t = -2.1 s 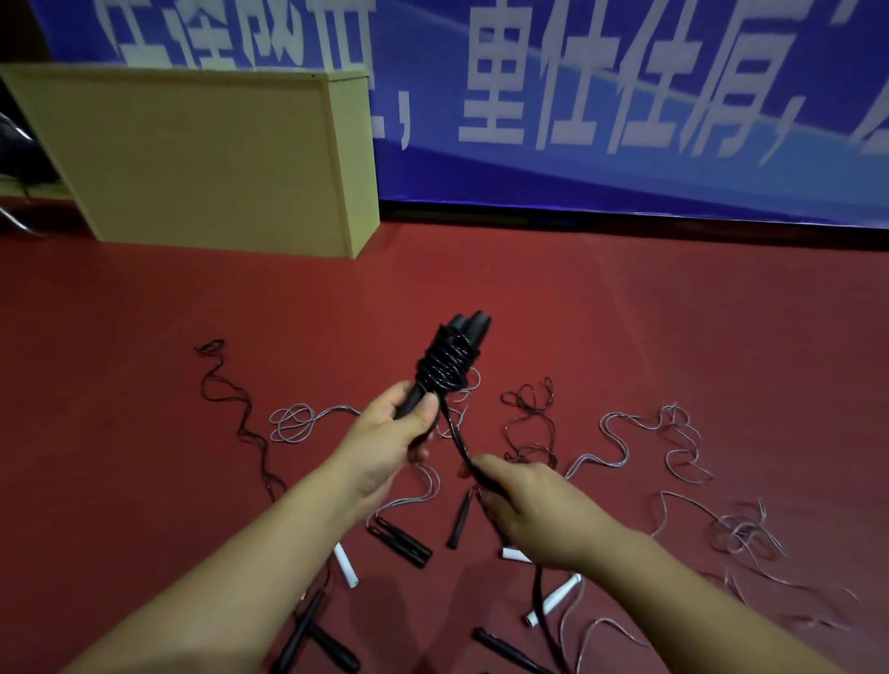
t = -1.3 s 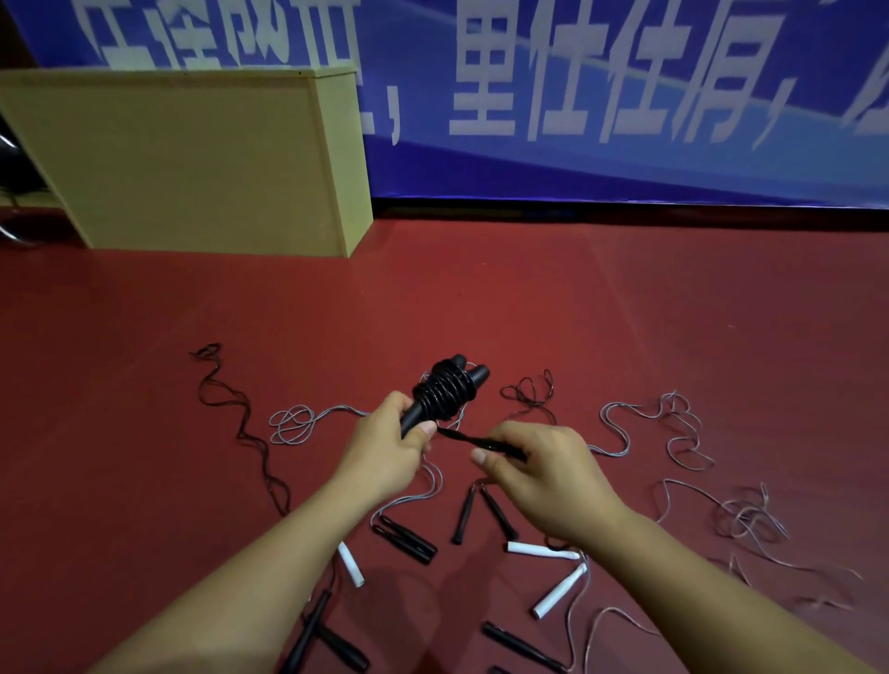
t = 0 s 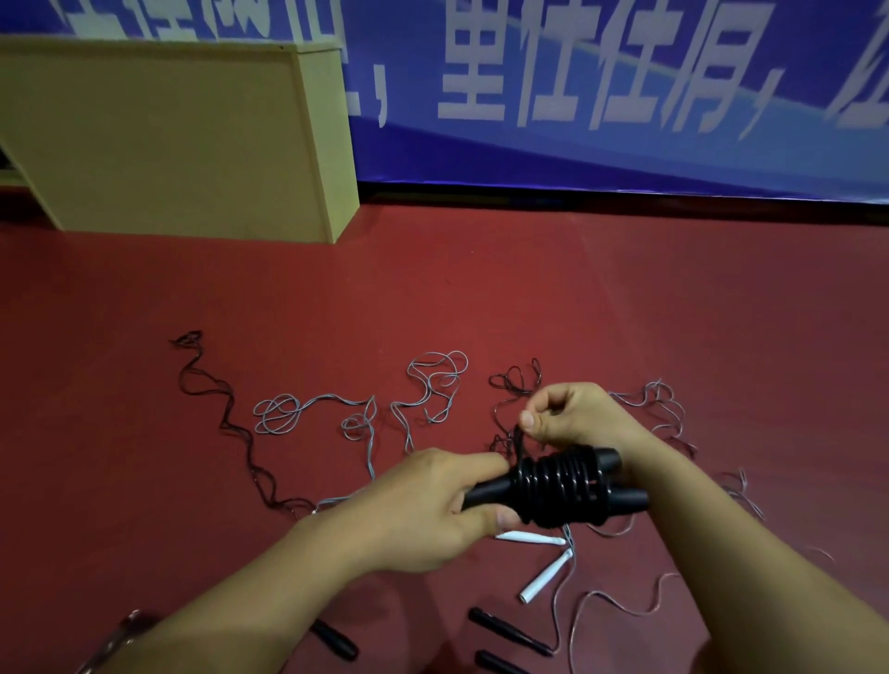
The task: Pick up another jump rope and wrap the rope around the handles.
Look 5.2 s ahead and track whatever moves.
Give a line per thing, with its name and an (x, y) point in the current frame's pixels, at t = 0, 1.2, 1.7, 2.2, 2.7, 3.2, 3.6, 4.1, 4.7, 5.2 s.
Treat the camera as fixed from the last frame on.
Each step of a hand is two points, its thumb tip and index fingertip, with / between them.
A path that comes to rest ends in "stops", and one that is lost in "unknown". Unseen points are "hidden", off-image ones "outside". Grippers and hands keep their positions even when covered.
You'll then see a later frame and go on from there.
black jump rope: (558, 486) (428, 391) (497, 465) (542, 469) (481, 376) (452, 409) (465, 439) (486, 463) (515, 442) (433, 491)
left hand: (513, 516)/(477, 502) (414, 411)/(386, 417) (469, 468)/(451, 460) (495, 471)/(494, 472) (446, 408)/(459, 407) (425, 412)/(424, 425) (436, 431)/(436, 437) (440, 458)/(442, 448) (492, 390)/(508, 397) (448, 390)/(477, 449)
right hand: (514, 424)/(527, 425) (459, 453)/(480, 471) (497, 398)/(497, 414) (514, 408)/(526, 412) (458, 442)/(484, 467) (468, 471)/(479, 470) (486, 465)/(493, 466) (470, 406)/(477, 413) (535, 376)/(525, 395) (468, 436)/(457, 448)

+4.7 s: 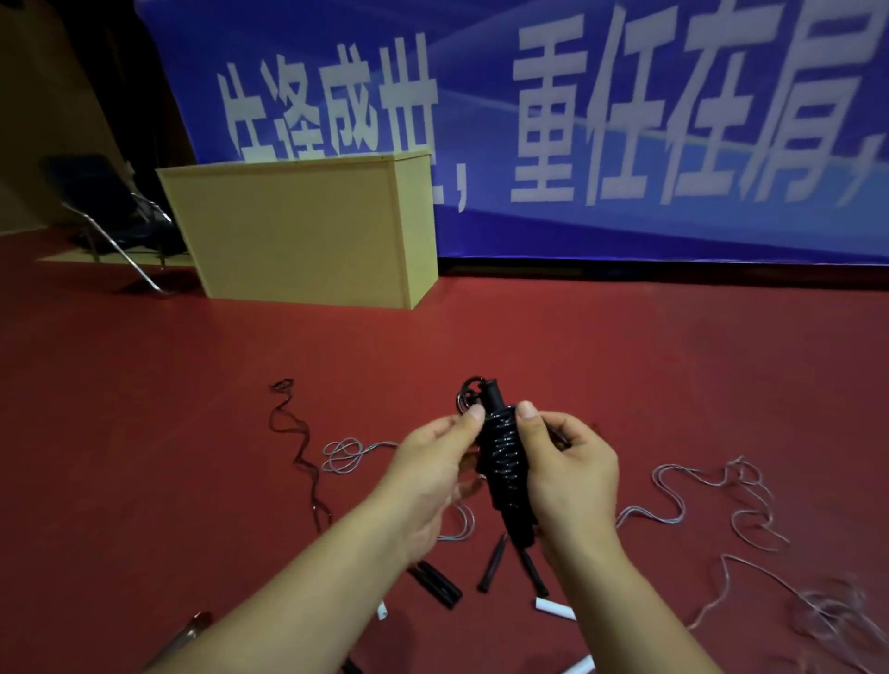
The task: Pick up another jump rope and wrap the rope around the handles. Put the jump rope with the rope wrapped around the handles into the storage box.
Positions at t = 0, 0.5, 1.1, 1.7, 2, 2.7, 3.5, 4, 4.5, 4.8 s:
black jump rope: (504, 459) (432, 496) (440, 512) (439, 542) (428, 547) (427, 557) (437, 484) (286, 506) outside outside
left hand: (486, 410)/(503, 420) (450, 408)/(478, 468) (476, 460)/(493, 493) (465, 479)/(490, 506) (460, 473)/(473, 506) (473, 482)/(475, 507) (458, 494)/(448, 489) (310, 515)/(298, 514) outside outside
right hand: (522, 400)/(515, 417) (466, 451)/(456, 460) (473, 457)/(468, 455) (485, 472)/(473, 455) (472, 474)/(458, 465) (480, 468)/(480, 476) (487, 440)/(480, 459) (333, 473)/(325, 481) (168, 656)/(162, 671) outside

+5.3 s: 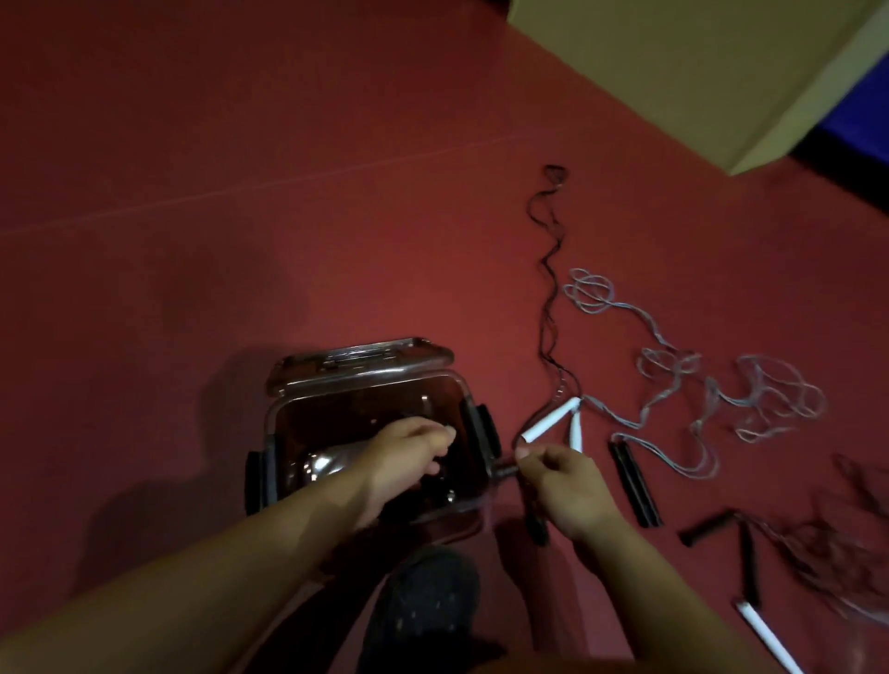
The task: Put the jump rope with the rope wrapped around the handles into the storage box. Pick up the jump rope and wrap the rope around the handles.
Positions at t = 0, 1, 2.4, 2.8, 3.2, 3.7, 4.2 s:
left hand: (450, 429)/(454, 436) outside outside outside outside outside outside
right hand: (515, 450)/(513, 472) outside outside outside outside outside outside

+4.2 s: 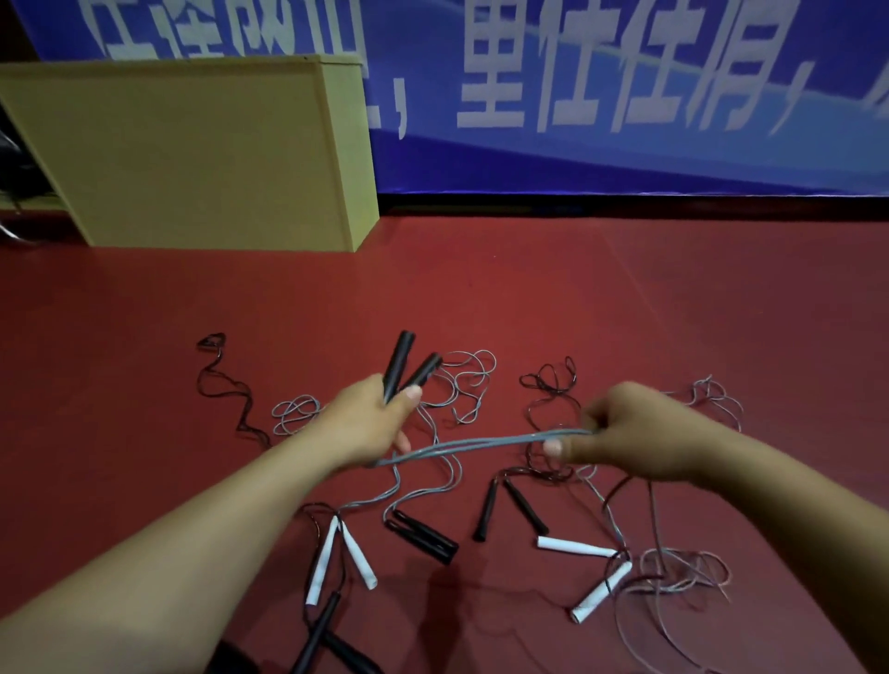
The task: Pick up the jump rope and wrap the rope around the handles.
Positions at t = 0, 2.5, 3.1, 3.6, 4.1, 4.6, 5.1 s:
gray jump rope with black handles: (403, 389) (485, 417) (473, 425) (496, 470) (553, 534) (560, 480) (479, 392)
left hand: (418, 387)/(406, 406) (519, 451)/(511, 460) (471, 451)/(468, 463) (485, 502)/(484, 498) (539, 575)/(526, 572) (555, 532)/(571, 525) (495, 424)/(497, 429)
right hand: (541, 450)/(605, 453) (519, 464)/(536, 483) (501, 473)/(512, 501) (513, 459)/(519, 498) (527, 472)/(546, 467) (555, 482)/(551, 469) (518, 446)/(524, 466)

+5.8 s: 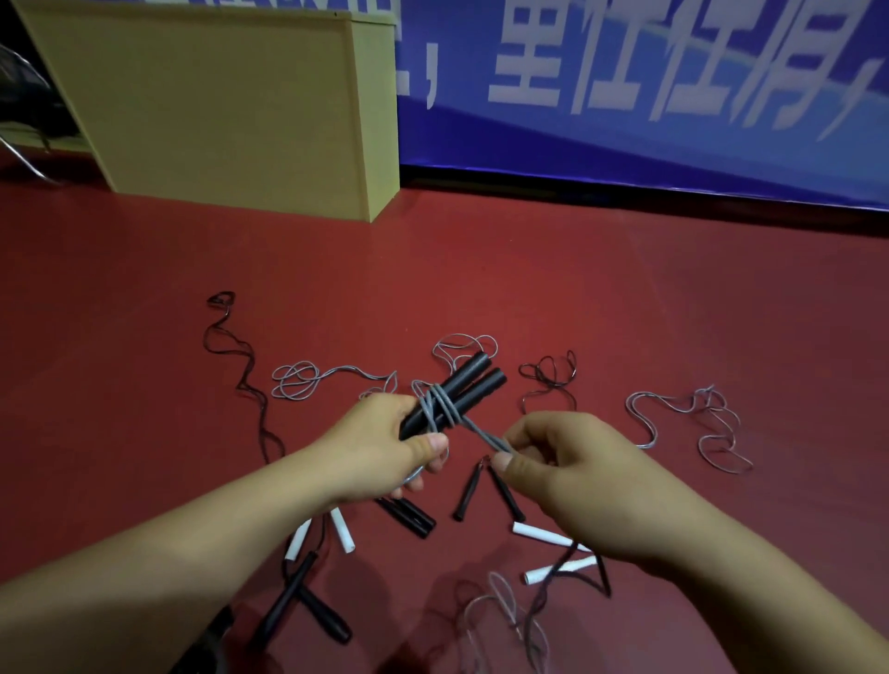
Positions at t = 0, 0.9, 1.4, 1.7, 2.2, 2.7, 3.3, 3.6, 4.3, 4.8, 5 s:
gray jump rope with black handles: (440, 404) (501, 515) (517, 510) (491, 488) (455, 441) (523, 384) (509, 453) (517, 545) (525, 447) (455, 362) (456, 367)
left hand: (440, 436)/(445, 435) (477, 550)/(466, 538) (491, 554)/(497, 546) (479, 538)/(477, 545) (443, 480)/(436, 490) (521, 423)/(501, 427) (501, 487)/(474, 487) (488, 603)/(474, 577) (507, 502)/(499, 509) (455, 400)/(446, 419) (450, 402)/(442, 416)
right hand: (494, 450)/(509, 472) (501, 449)/(541, 455) (550, 440)/(565, 468) (547, 500)/(527, 518) (496, 508)/(498, 517) (569, 444)/(577, 468) (549, 419)/(560, 442) (538, 468)/(560, 464) (525, 438)/(512, 440) (473, 452)/(469, 459) (484, 443)/(498, 463)

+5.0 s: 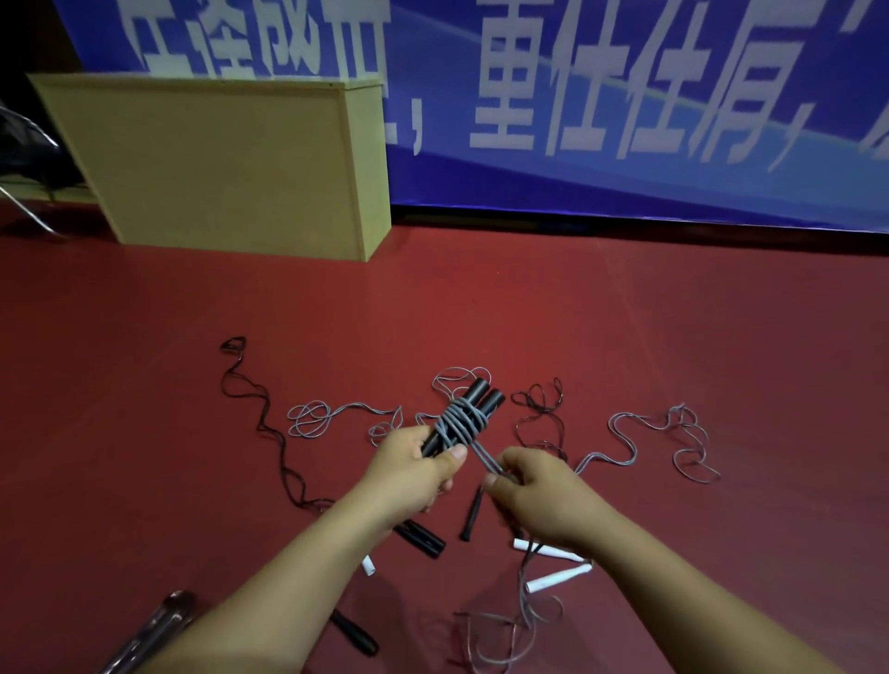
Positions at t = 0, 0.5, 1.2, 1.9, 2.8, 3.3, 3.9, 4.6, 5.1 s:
gray jump rope with black handles: (461, 421) (438, 415) (475, 515) (486, 465) (429, 414) (435, 433) (473, 505) (494, 494) (435, 417)
left hand: (459, 447)/(454, 459) (432, 437)/(421, 439) (468, 537)/(442, 533) (477, 499)/(473, 503) (432, 448)/(444, 444) (430, 465)/(424, 464) (458, 525)/(438, 510) (473, 535)/(473, 526) (427, 448)/(431, 450)
right hand: (485, 476)/(496, 491) (488, 466)/(517, 486) (482, 470)/(481, 473) (485, 465)/(469, 472) (467, 473)/(478, 485) (457, 503)/(467, 500) (472, 472)/(478, 464) (468, 460)/(482, 473) (463, 495)/(444, 477)

